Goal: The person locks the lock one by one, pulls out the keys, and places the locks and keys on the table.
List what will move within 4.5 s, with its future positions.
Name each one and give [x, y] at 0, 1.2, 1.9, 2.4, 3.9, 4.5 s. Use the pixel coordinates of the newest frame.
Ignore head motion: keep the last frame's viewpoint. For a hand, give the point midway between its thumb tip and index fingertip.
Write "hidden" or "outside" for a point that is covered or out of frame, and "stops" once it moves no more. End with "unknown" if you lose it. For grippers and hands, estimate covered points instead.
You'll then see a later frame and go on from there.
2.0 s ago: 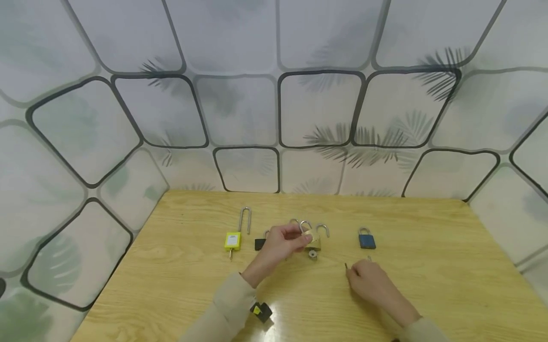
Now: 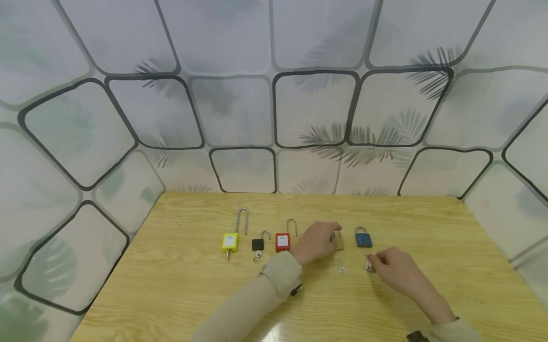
large brass padlock: hidden [313, 242] [310, 242] [312, 236] [327, 270] [324, 271]
silver key with ring: hidden hidden hidden [309, 252] [323, 285] [318, 286]
left hand: [338, 234] [312, 248] [310, 253] [312, 243] [327, 270] [324, 271]
right hand: [370, 265] [368, 269] [365, 269] [364, 266] [348, 249] [345, 252]

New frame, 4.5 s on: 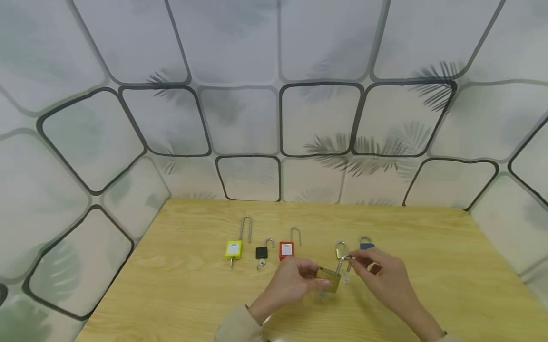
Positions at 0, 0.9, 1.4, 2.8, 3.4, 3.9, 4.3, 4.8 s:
large brass padlock: [328, 279] [335, 284] [338, 285] [337, 286] [333, 278] [330, 270] stops
silver key with ring: [323, 294] [330, 300] [333, 302] [331, 301] [328, 294] [326, 285] stops
left hand: [329, 280] [335, 284] [338, 286] [336, 284] [334, 277] [330, 268] stops

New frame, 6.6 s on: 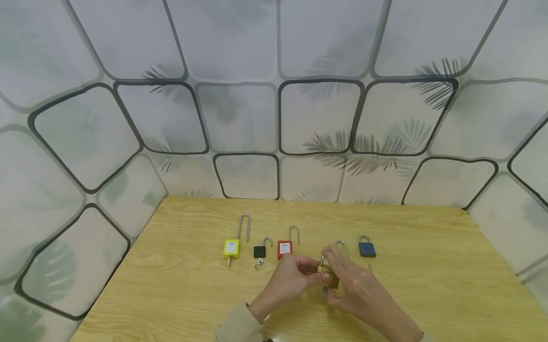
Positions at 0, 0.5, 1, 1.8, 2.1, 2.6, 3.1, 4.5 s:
large brass padlock: [328, 274] [326, 275] [316, 264] [311, 255] [313, 257] [309, 256] [287, 235] [292, 246]
silver key with ring: [325, 291] [324, 292] [319, 281] [315, 270] [314, 273] stops
left hand: [329, 272] [328, 273] [315, 262] [310, 254] [310, 254] [306, 252] [284, 234] [289, 244]
right hand: [325, 271] [324, 270] [323, 262] [315, 276] [312, 276] [311, 278] [315, 285] [320, 287]

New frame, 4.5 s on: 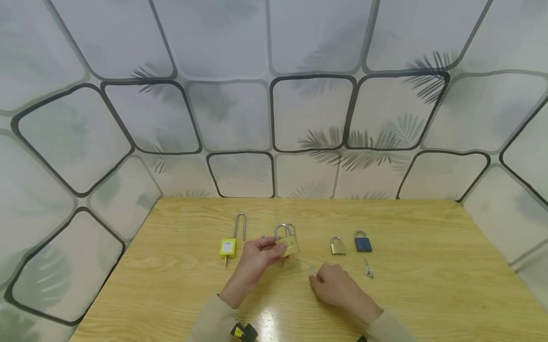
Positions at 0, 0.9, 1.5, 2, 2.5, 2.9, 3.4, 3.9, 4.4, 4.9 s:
large brass padlock: [288, 244] [310, 243] stops
red padlock with white label: [279, 245] [279, 245] [279, 245] [279, 245] [281, 246] [282, 247] [282, 249] [284, 253] stops
left hand: [285, 242] [308, 240] [308, 247] [306, 247] [304, 241] [280, 245] [284, 247] [287, 253] [289, 253] [286, 259]
right hand: [317, 284] [352, 269] [353, 273] [350, 275] [350, 277] [348, 279] [343, 280] stops

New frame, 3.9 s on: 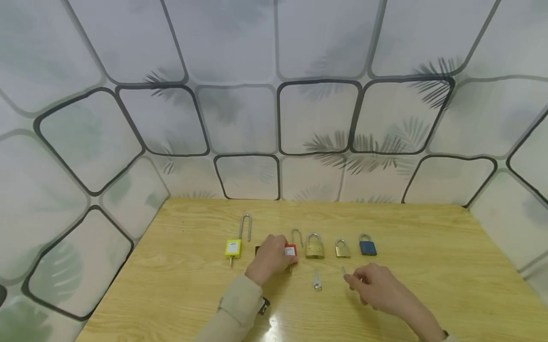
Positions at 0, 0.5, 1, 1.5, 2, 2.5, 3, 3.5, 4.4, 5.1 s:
red padlock with white label: [289, 253] [290, 254] [289, 254] [290, 257] [286, 260] [289, 262] [301, 273] [307, 279] [314, 285] [316, 285]
silver key for red padlock: [290, 269] [291, 271] [290, 272] [292, 273] [284, 276] [281, 276] [291, 285] hidden hidden [310, 299]
left hand: [292, 255] [293, 254] [291, 260] [293, 263] [287, 258] [288, 258] [300, 271] [308, 278] [314, 284] [316, 282]
right hand: [346, 284] [345, 284] [345, 284] [345, 284] [346, 281] [347, 268] [338, 255] [336, 263] [333, 261] [326, 261]

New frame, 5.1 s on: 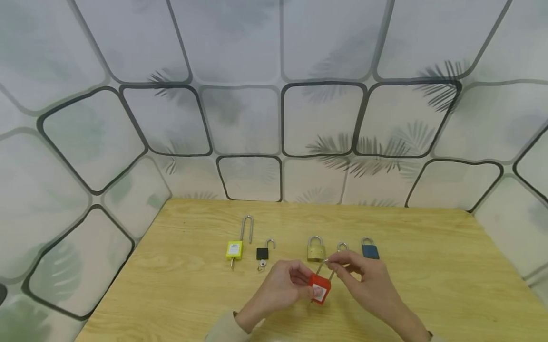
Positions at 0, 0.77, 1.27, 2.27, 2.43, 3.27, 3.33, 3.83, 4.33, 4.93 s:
red padlock with white label: [319, 289] [315, 268] [318, 268] [314, 262] [313, 262] [311, 255] [311, 254] [274, 225] [258, 231] [255, 235]
silver key for red padlock: [312, 303] [317, 293] [320, 286] [316, 279] [316, 279] [314, 272] [314, 272] [310, 277] [304, 277] [291, 280]
left hand: [318, 286] [314, 264] [317, 263] [313, 257] [312, 256] [309, 248] [308, 247] [273, 220] [256, 226] [253, 230]
right hand: [329, 264] [324, 269] [315, 280] [314, 283] [314, 284] [313, 280] [313, 280] [309, 291] [305, 283] [291, 281]

